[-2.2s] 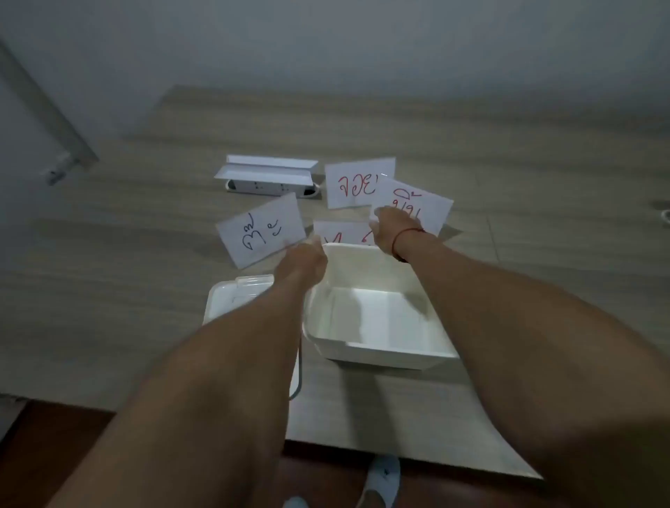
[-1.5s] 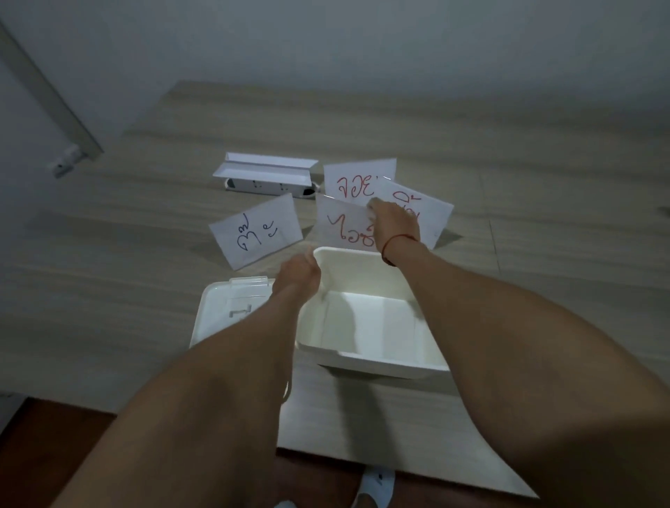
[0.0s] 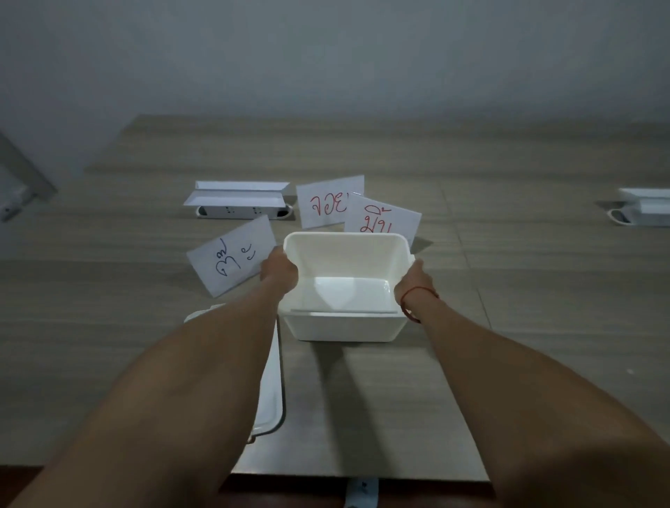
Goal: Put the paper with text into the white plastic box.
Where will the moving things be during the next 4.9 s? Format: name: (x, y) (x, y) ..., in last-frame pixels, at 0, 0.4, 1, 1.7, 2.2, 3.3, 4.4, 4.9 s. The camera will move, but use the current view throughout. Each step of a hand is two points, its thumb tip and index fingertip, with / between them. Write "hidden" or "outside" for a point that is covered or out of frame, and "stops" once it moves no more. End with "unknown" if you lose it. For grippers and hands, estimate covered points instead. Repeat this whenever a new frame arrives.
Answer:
white plastic box: (347, 286) (337, 260) (332, 259) (340, 272) (345, 272) (349, 260) (354, 258) (354, 241)
paper card with black text: (232, 256) (233, 247) (244, 199) (355, 292) (341, 296) (341, 296) hidden hidden
paper card with red text มิ้น: (382, 221) (382, 221) (382, 221) (382, 221) (382, 221) (380, 182) (355, 276) hidden
left hand: (282, 264)/(284, 254) (236, 229)/(231, 222) (235, 187)/(240, 176) (344, 286)/(343, 289) (297, 228)/(291, 222) (292, 233)/(287, 235) (297, 243)/(292, 241) (313, 179)/(298, 172)
right hand: (409, 277)/(417, 266) (396, 240)/(400, 237) (386, 252)/(404, 231) (399, 295)/(403, 283) (400, 228)/(407, 234) (399, 163)/(388, 159) (395, 242)/(417, 231) (405, 207)/(410, 212)

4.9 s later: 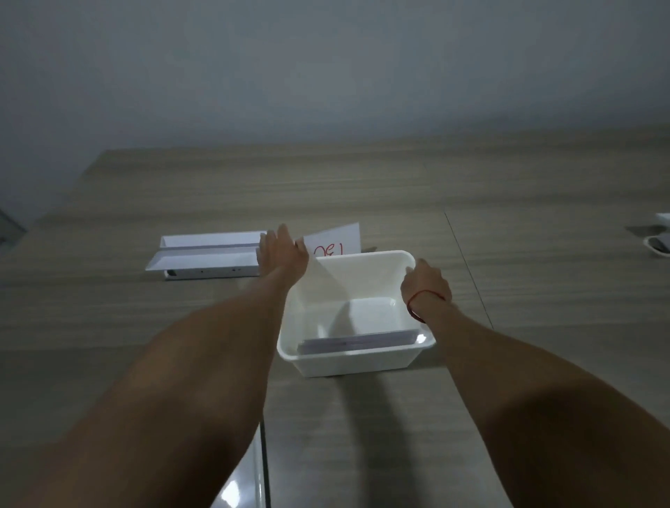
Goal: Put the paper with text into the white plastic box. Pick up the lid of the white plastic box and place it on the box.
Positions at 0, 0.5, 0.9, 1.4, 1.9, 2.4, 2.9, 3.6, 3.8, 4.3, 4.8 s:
white plastic box: (353, 313) (355, 308) (355, 311) (363, 325) (356, 322) (352, 318) (343, 357) stops
white plastic lid with handle: (245, 477) (245, 477) (245, 477) (245, 477) (245, 477) (245, 477) (245, 477) (250, 455) (241, 424) (188, 223) (315, 264)
paper card with red text จอย: (323, 246) (331, 246) (337, 209) (352, 243) (361, 329) (354, 333) hidden hidden hidden hidden hidden
left hand: (297, 239)/(280, 228) (317, 237)/(321, 239) (315, 196)/(322, 196) (329, 218)/(338, 224) (348, 308)/(341, 321) (287, 313)/(275, 278) (177, 361)/(170, 359) outside/(145, 507) (153, 501)/(133, 490) (1, 336)/(52, 306) (193, 318)/(208, 300)
right hand: (414, 268)/(419, 271) (406, 256)/(410, 264) (418, 275)/(421, 271) (436, 297)/(433, 290) (431, 296)/(430, 286) (423, 290)/(422, 282) (275, 297)/(293, 288) (239, 460)/(277, 450) (217, 408)/(252, 413) (119, 232)/(167, 226) (358, 262)/(375, 267)

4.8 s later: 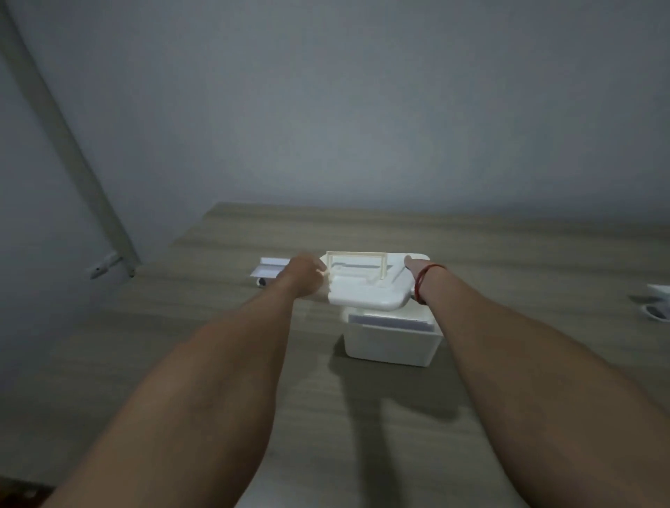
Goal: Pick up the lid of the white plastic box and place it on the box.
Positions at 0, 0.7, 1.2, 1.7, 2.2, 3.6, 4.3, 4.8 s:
white plastic lid with handle: (372, 279) (406, 282) (397, 294) (395, 298) (397, 299) (396, 297) (397, 298) (392, 284)
left hand: (317, 274)/(321, 271) (350, 258)/(336, 266) (348, 285)/(339, 287) (349, 286)/(341, 288) (352, 286)/(339, 303) (349, 286)/(345, 292) (372, 294)/(341, 288) (367, 284)/(337, 276)
right hand: (406, 257)/(415, 268) (443, 277)/(452, 281) (433, 291)/(440, 286) (432, 295)/(440, 293) (433, 291)/(447, 310) (440, 294)/(451, 306) (422, 297)/(447, 302) (417, 288)/(442, 290)

